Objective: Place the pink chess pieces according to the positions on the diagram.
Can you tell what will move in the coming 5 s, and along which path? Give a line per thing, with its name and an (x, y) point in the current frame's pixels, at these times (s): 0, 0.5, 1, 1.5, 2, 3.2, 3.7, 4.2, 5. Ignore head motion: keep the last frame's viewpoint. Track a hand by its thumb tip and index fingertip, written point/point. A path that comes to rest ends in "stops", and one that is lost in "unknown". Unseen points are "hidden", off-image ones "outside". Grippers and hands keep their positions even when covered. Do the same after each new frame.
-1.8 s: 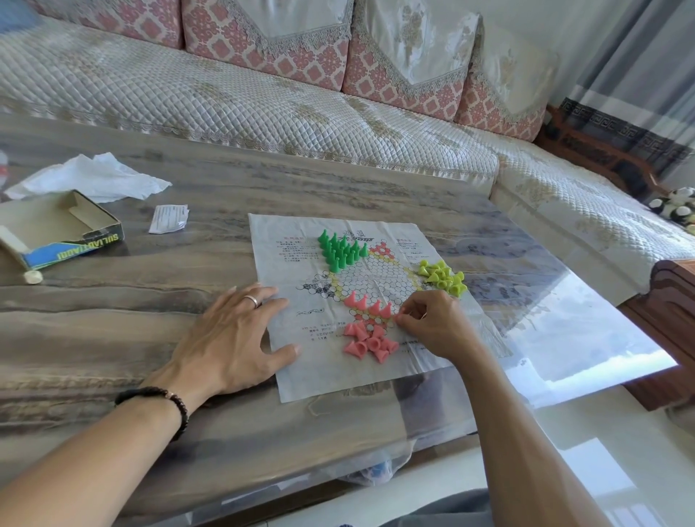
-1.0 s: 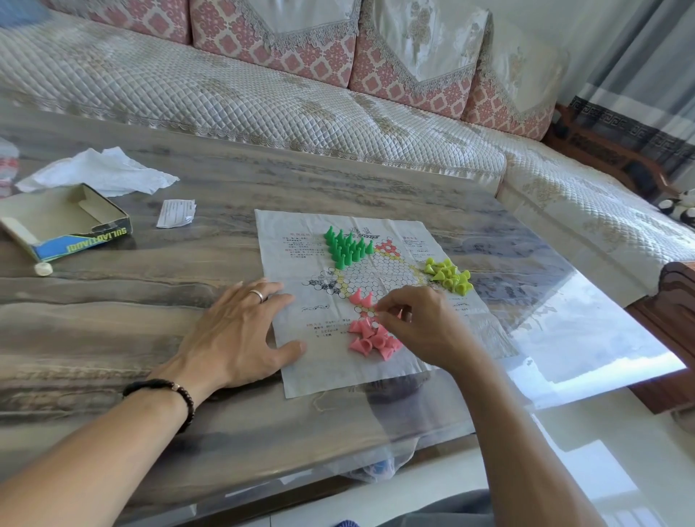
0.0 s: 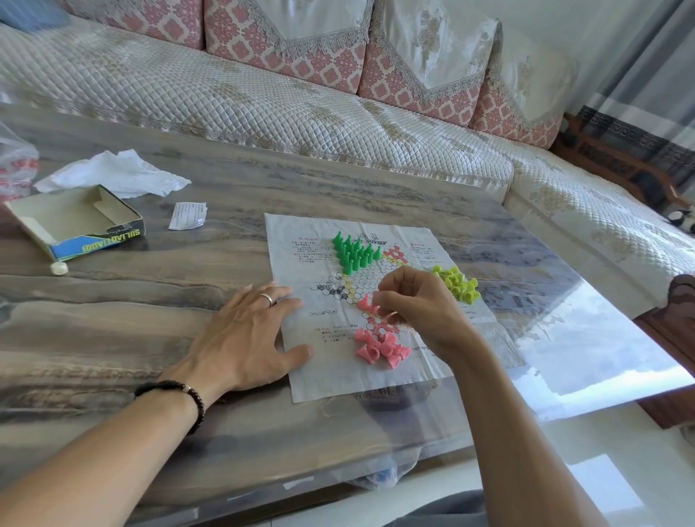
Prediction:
pink cone chess piece: (382, 306) (378, 302) (372, 308) (366, 314) stops
pink cone chess piece: hidden hidden hidden hidden (384, 327) (399, 309) (383, 321) stops
right hand: (374, 302)/(377, 298) (383, 302)/(381, 300) (379, 319)/(372, 315) (373, 306)/(364, 305) (393, 323)/(385, 324) (397, 308)/(396, 302) (391, 320)/(386, 318) (390, 312)/(383, 304) (407, 349)/(405, 353)

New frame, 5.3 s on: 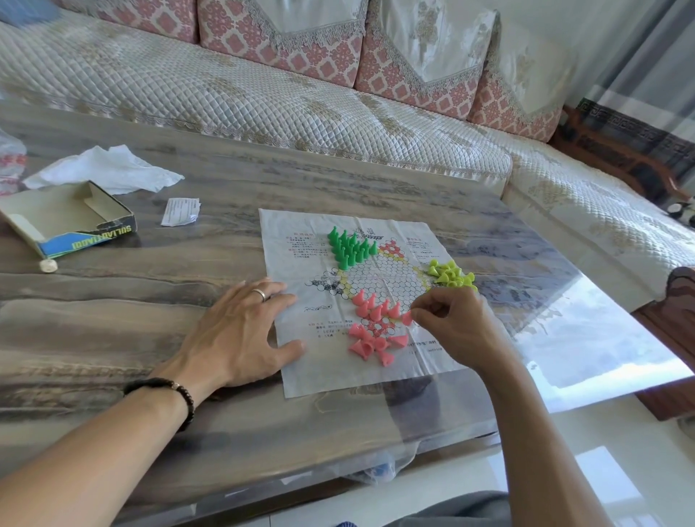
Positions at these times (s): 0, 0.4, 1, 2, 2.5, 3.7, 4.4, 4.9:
pink cone chess piece: (414, 313) (388, 318) (387, 318) (387, 318) (387, 318) hidden hidden hidden
pink cone chess piece: (400, 340) (400, 340) (400, 340) (404, 331) (399, 323) hidden hidden hidden
right hand: (415, 312)/(411, 316) (397, 310)/(389, 311) (396, 326)/(396, 325) (410, 329)/(405, 325) (409, 320)/(404, 320) (381, 311)/(380, 310) (378, 316)/(369, 314) (386, 336)/(382, 334)

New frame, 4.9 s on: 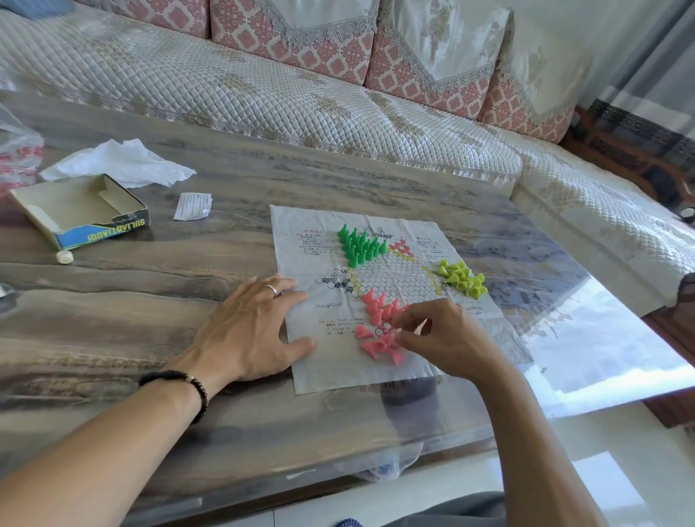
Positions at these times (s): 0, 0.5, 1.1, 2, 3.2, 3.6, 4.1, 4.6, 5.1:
pink cone chess piece: hidden (388, 337) (388, 329) (389, 323) (389, 324) (389, 324) hidden hidden hidden
pink cone chess piece: (396, 356) (396, 356) (396, 356) (396, 356) (402, 329) (400, 329) hidden hidden hidden
pink cone chess piece: hidden hidden hidden hidden (370, 339) (370, 339) (370, 338) (376, 340) (387, 336)
right hand: (396, 335)/(391, 332) (389, 336)/(389, 336) (396, 329)/(392, 328) (395, 323)/(398, 326) (413, 328)/(407, 328) (404, 318)/(404, 317) (372, 341)/(363, 333) (372, 341)/(375, 343) (398, 334)/(391, 337)

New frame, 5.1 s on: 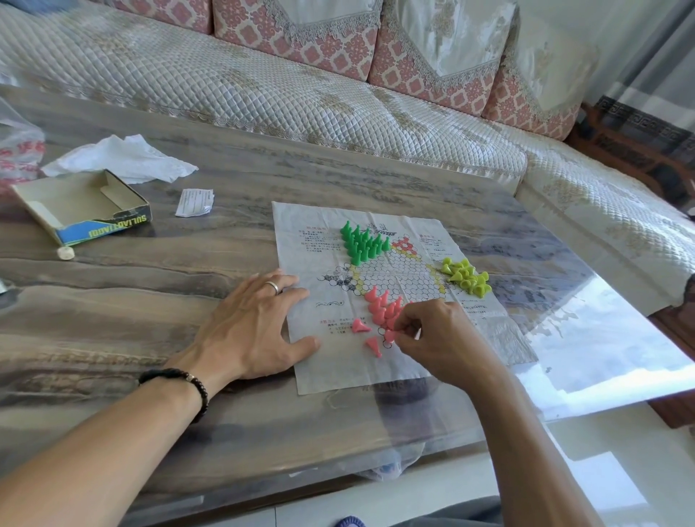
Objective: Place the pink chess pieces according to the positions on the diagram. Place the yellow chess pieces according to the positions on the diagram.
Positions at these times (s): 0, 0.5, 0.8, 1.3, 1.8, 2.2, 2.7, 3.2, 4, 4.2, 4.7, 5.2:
pink cone chess piece: (359, 326) (359, 326) (358, 324) (366, 313) (386, 329) (400, 340) stops
pink cone chess piece: (374, 346) (374, 346) (374, 346) (374, 346) (374, 346) (374, 346) (374, 346) (376, 340) (391, 345) (390, 349) (387, 342) (388, 343)
left hand: (322, 341)/(311, 284) (321, 340)/(311, 284) (322, 339)/(310, 284) (322, 340)/(311, 283) (319, 340)/(311, 283) (320, 341)/(311, 284) (320, 341)/(309, 286) (322, 339)/(311, 284) (320, 341)/(309, 284) (320, 340)/(307, 284) (321, 338)/(309, 285) (333, 303)/(311, 270)
right hand: (401, 332)/(394, 336) (395, 323)/(389, 319) (353, 317)/(354, 301) (363, 308)/(358, 305) (404, 347)/(404, 345) (413, 335)/(405, 338) (413, 332)/(413, 329) (367, 341)/(364, 341) (392, 343)/(389, 346) (400, 341)/(394, 341) (399, 335)/(395, 334) (428, 290)/(431, 287)

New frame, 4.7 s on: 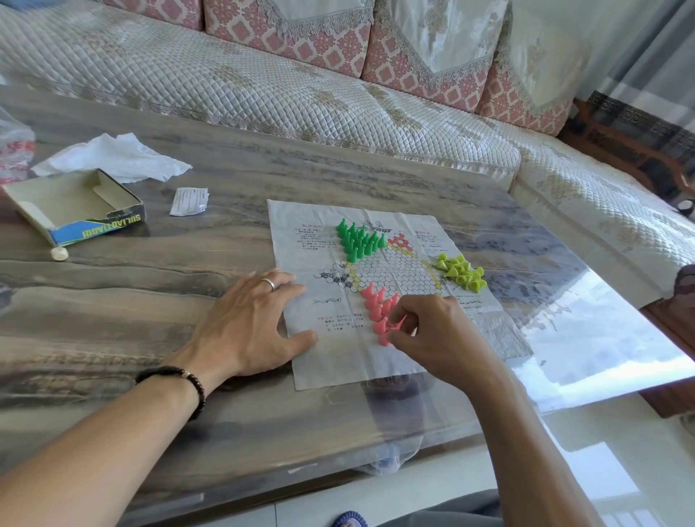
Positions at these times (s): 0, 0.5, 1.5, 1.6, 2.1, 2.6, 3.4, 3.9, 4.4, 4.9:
yellow cone chess piece: hidden hidden (443, 245) (443, 231) (420, 257) stops
left hand: (319, 335)/(306, 283) (330, 300)/(307, 267) (340, 288)/(323, 253) (340, 288)/(324, 252) (340, 287)/(325, 256) stops
right hand: (396, 331)/(392, 330) (424, 286)/(427, 283) (439, 249)/(439, 242) (441, 236)/(436, 232) (429, 260)/(418, 256) (470, 246)/(456, 242) (435, 258)/(431, 259) (422, 265)/(422, 263) (463, 276)/(451, 272) (464, 265)/(457, 268)

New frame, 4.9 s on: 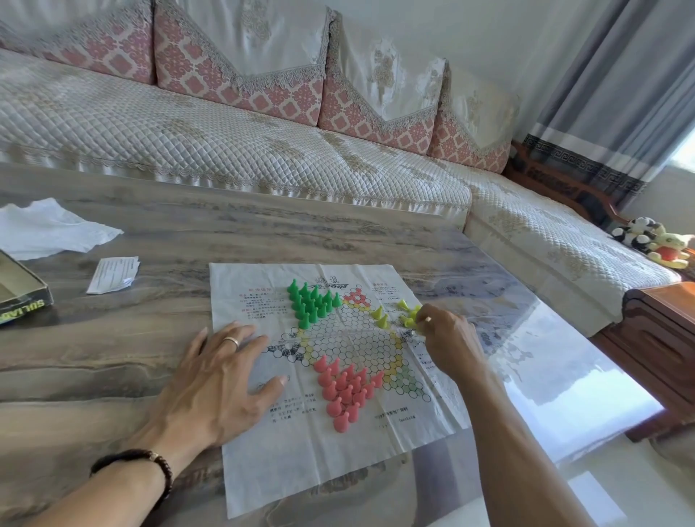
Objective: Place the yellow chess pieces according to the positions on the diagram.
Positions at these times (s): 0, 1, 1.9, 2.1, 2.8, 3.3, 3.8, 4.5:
yellow cone chess piece: (419, 322) (391, 330) stops
yellow cone chess piece: (402, 305) (402, 305) (402, 305) (402, 305) (415, 285) (401, 341) (396, 341) (394, 340)
right hand: (424, 319)/(417, 323) (393, 324)/(392, 326) (428, 305)/(420, 309) (412, 293)/(410, 289) (413, 286)/(420, 277) (409, 338)/(405, 339) (394, 340)/(399, 343) (418, 311)/(413, 311)

